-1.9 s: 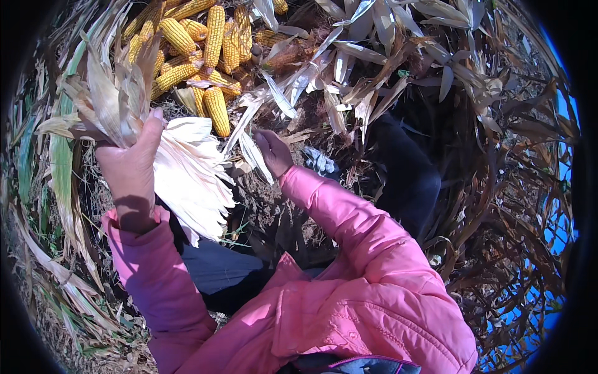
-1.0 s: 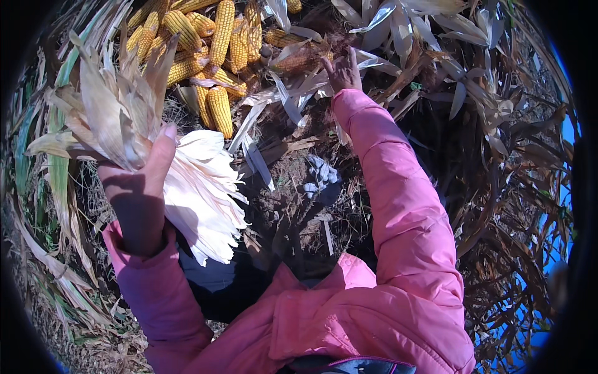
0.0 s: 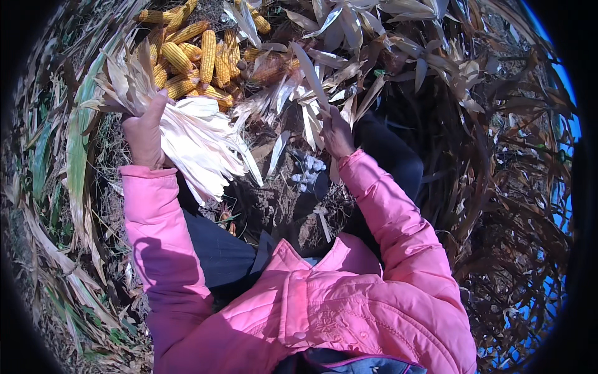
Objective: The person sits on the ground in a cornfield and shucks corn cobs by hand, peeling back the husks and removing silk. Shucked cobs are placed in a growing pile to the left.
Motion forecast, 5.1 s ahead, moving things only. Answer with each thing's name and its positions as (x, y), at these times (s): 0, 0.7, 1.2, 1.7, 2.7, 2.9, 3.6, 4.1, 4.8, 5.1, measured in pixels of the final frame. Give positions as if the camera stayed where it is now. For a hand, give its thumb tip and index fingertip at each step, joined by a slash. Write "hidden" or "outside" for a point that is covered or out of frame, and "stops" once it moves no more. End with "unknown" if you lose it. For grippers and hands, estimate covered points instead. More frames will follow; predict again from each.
bundle of pale corn husks: (168, 122) (303, 214) (361, 246) (366, 260) (348, 244) (356, 254) (342, 213) (354, 281) (387, 265) (395, 275)
narrow strip of corn husk: (322, 101) (361, 167) (418, 175) (411, 172) (403, 221) (398, 227) (376, 242) (386, 279) hidden hidden
left hand: (166, 93)/(164, 91) (327, 209)/(326, 181) (364, 237)/(370, 217) (376, 276)/(375, 235) (370, 254)/(372, 228) (372, 258)/(386, 228) (350, 222)/(352, 215) (367, 291)/(385, 265) (374, 260)/(412, 257) (381, 268)/(417, 265)
right hand: (322, 117)/(319, 112) (367, 171)/(357, 154) (376, 263)/(370, 238) (384, 250)/(386, 217) (391, 224)/(384, 202) (391, 227)/(381, 211) (389, 288)/(393, 281) (391, 294)/(383, 283) (377, 284)/(379, 277) (385, 297)/(381, 283)

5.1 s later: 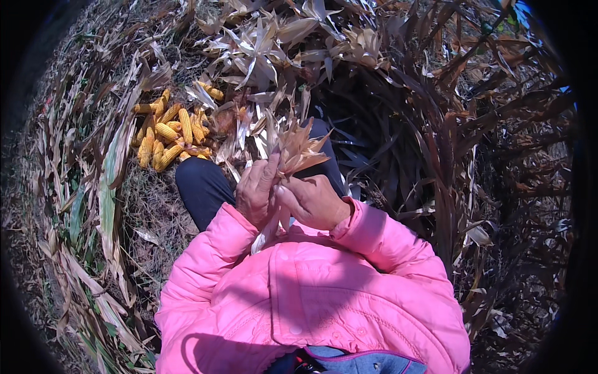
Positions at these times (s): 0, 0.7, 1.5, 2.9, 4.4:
bundle of pale corn husks: (282, 176) (279, 169) (283, 216) (295, 208) (306, 214)
narrow strip of corn husk: hidden (267, 172) (289, 218) (295, 213) hidden
left hand: (281, 183)/(277, 151) (271, 184)/(287, 160) (281, 255)/(287, 251) (282, 207)/(290, 213) (288, 197)/(299, 209)
right hand: (278, 193)/(285, 193) (309, 150)/(289, 146) (299, 180)/(293, 193) (307, 186)/(300, 199) (299, 182)/(284, 179)

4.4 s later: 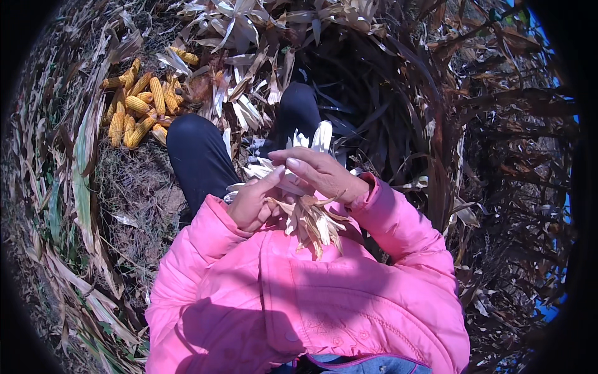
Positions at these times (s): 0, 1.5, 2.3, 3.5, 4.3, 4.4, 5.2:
bundle of pale corn husks: (297, 196) (300, 190) (301, 186) (284, 176) (275, 197) (275, 197) (282, 191)
narrow strip of corn husk: hidden hidden hidden (289, 179) (280, 206) (281, 207) hidden
left hand: (276, 176)/(289, 190) (306, 196)/(317, 183) (302, 193)/(295, 190) (271, 168)/(274, 168) (261, 198)/(274, 204) (261, 199)/(274, 205) (287, 182)/(297, 180)
right hand: (291, 163)/(271, 157) (312, 190)/(304, 180) (307, 195)/(308, 173) (307, 154)/(302, 159) (289, 183)/(296, 191) (290, 185)/(296, 192) (279, 186)/(275, 177)

